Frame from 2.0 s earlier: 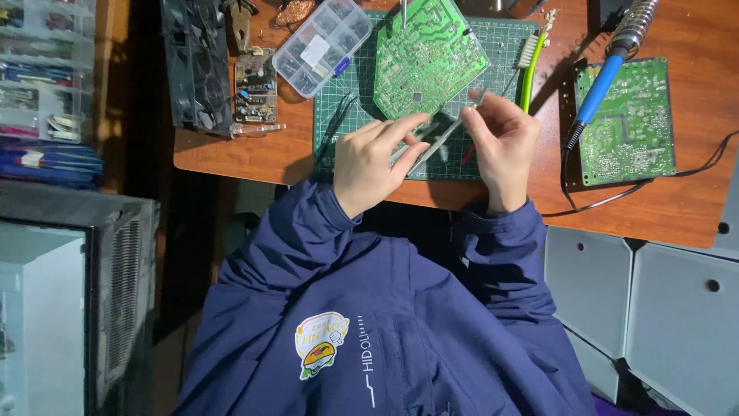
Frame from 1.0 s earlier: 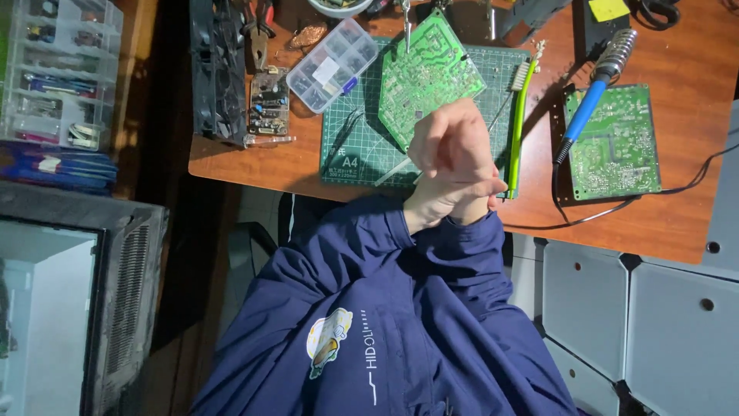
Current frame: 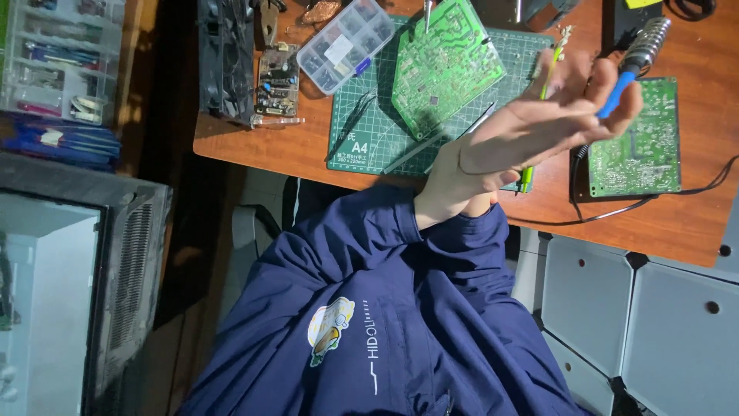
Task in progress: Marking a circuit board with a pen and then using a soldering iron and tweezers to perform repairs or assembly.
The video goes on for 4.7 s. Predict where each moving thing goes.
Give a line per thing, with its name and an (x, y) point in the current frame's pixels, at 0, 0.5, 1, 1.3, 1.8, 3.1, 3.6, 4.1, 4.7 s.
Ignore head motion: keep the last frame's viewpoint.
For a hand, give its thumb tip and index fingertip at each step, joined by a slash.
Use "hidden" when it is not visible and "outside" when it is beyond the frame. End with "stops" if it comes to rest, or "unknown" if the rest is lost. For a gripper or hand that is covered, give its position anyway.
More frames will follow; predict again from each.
silver pen-shaped craft knife: (473, 125) (473, 125) (473, 125) (473, 125) (473, 125) (481, 154) (491, 159) (488, 157) (503, 186)
thin grey strip: (413, 153) (413, 153) (413, 153) (413, 153) (445, 140) (450, 141) stops
left hand: (515, 160)/(505, 157) (467, 91)/(474, 105) (513, 184)/(504, 144) (352, 144)/(386, 207) (435, 151)/(426, 144) (435, 148)/(435, 150) stops
right hand: (532, 162)/(618, 94) (563, 108)/(499, 71) (581, 117)/(471, 139) (552, 107)/(518, 115) (471, 129)/(472, 130) (478, 134)/(487, 138) (497, 122)/(502, 124) (511, 132)/(510, 111) (487, 149)/(477, 145)

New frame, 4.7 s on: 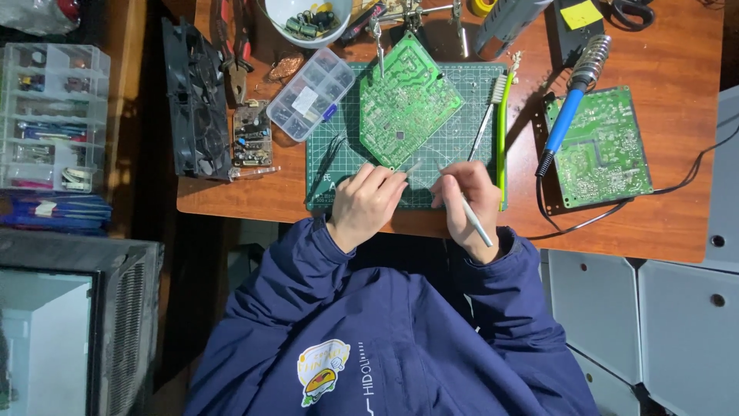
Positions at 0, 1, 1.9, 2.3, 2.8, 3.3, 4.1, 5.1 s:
silver pen-shaped craft knife: (468, 209) (460, 212) (451, 216) (446, 219) (439, 223) (440, 221) stops
right hand: (449, 175)/(440, 172) (439, 184)/(440, 189) (432, 193)/(437, 198) (425, 196)/(431, 199) (427, 200)/(432, 208) (425, 199)/(430, 208) (425, 199)/(431, 208) (426, 193)/(432, 199)

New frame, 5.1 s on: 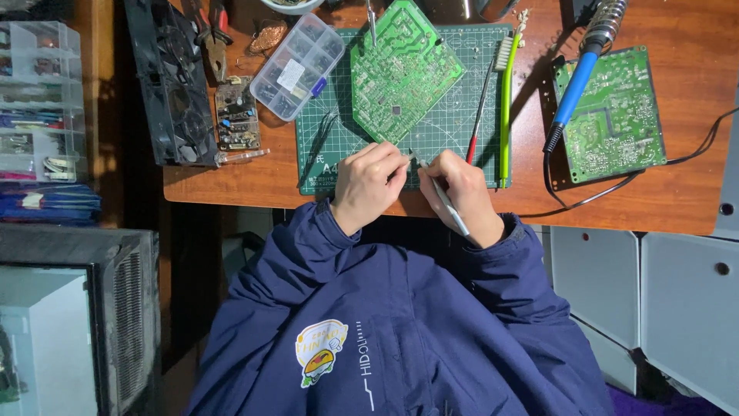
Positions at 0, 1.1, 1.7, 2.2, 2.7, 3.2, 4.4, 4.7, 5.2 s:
right hand: (426, 173)/(432, 179) (432, 176)/(437, 185) (428, 177)/(434, 185) (428, 176)/(432, 186) (437, 173)/(442, 183) (441, 166)/(447, 174) (424, 176)/(430, 186) stops

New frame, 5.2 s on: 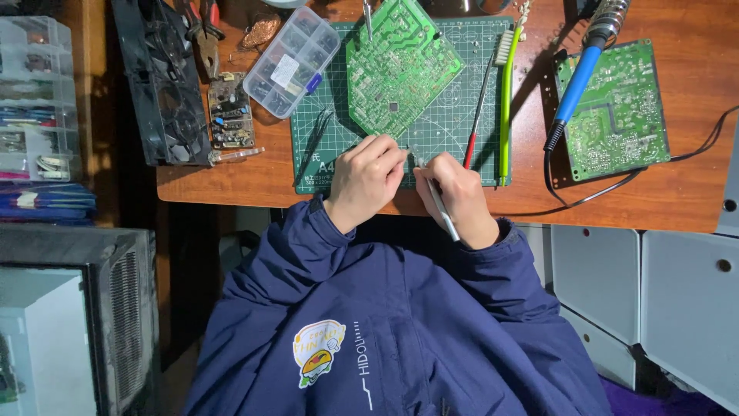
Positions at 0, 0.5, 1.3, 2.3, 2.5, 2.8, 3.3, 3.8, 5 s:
silver pen-shaped craft knife: (438, 201) (433, 193) (441, 205) (434, 195) (435, 200) (439, 205) (440, 202) (444, 201) (447, 183)
left hand: (399, 156)/(401, 165) (398, 157)/(399, 167) (400, 157)/(398, 169) (401, 156)/(395, 171) (400, 156)/(395, 169) (401, 156)/(398, 165) (402, 155)/(399, 164) (403, 160)/(408, 150) (346, 139)/(346, 127)
right hand: (419, 173)/(427, 182) (421, 166)/(426, 179) (422, 173)/(429, 185) (420, 165)/(427, 178) (421, 172)/(426, 183) (421, 177)/(427, 188) (421, 174)/(427, 183) (427, 172)/(432, 178) (437, 161)/(429, 158)

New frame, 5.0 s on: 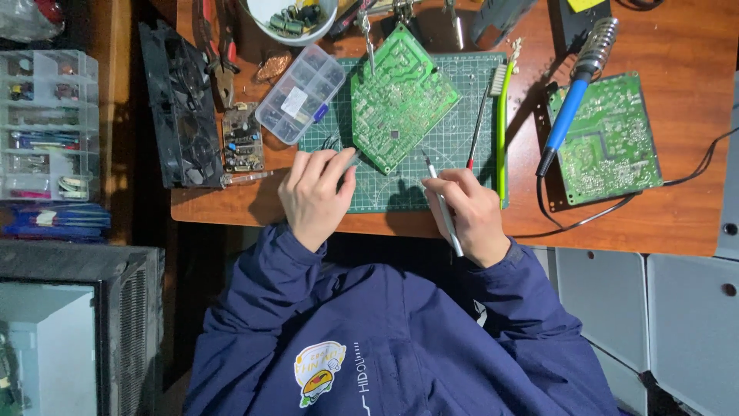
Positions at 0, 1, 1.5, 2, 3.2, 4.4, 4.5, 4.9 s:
silver pen-shaped craft knife: (443, 208) (444, 182) (445, 186) (434, 186) (430, 186) (436, 189) (444, 194) (453, 195)
black curved tweezers: (327, 148) (355, 163) (388, 153) (392, 153) (391, 154) (375, 152) (372, 154) (378, 160)
left hand: (348, 165)/(348, 154) (371, 165)/(378, 151) (393, 148)/(414, 147) (402, 159)/(409, 153) (400, 156)/(409, 153) (380, 153)/(394, 151) (376, 154)/(386, 150) (385, 161)/(396, 156)
right hand: (434, 187)/(426, 184) (434, 172)/(427, 157) (430, 178)/(429, 161) (428, 178)/(419, 163) (425, 179)/(416, 164) (429, 188)/(438, 167) stops

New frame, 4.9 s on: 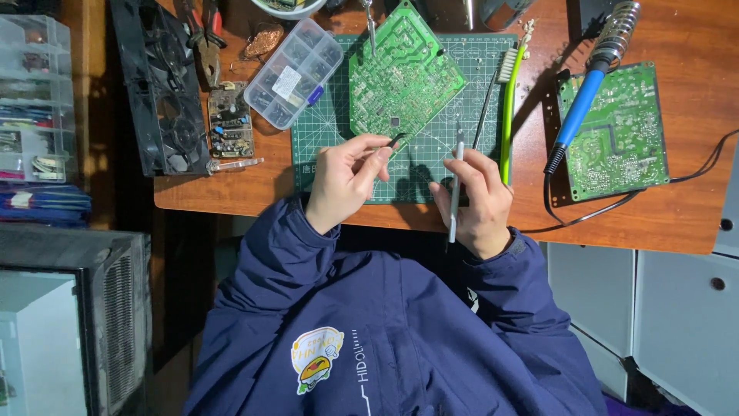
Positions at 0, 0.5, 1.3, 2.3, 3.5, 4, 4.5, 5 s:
silver pen-shaped craft knife: (456, 187) (447, 187) (444, 188) (456, 193) (451, 143) (443, 161) stops
black curved tweezers: (379, 150) (402, 151) (403, 148) (393, 143) (360, 134) (369, 138) (362, 135) (372, 136)
left hand: (385, 149)/(397, 144) (409, 149)/(421, 145) (410, 147)/(419, 144) (400, 139)/(411, 144) (370, 130)/(382, 133) (377, 131)/(385, 136) (370, 135)/(382, 137) (383, 140)/(394, 135)
right hand: (433, 180)/(446, 158) (429, 183)/(435, 162) (425, 185)/(431, 162) (445, 183)/(445, 165) (443, 167)/(453, 143) (457, 190)/(456, 165) (457, 153)/(490, 116) (559, 115)/(583, 79)

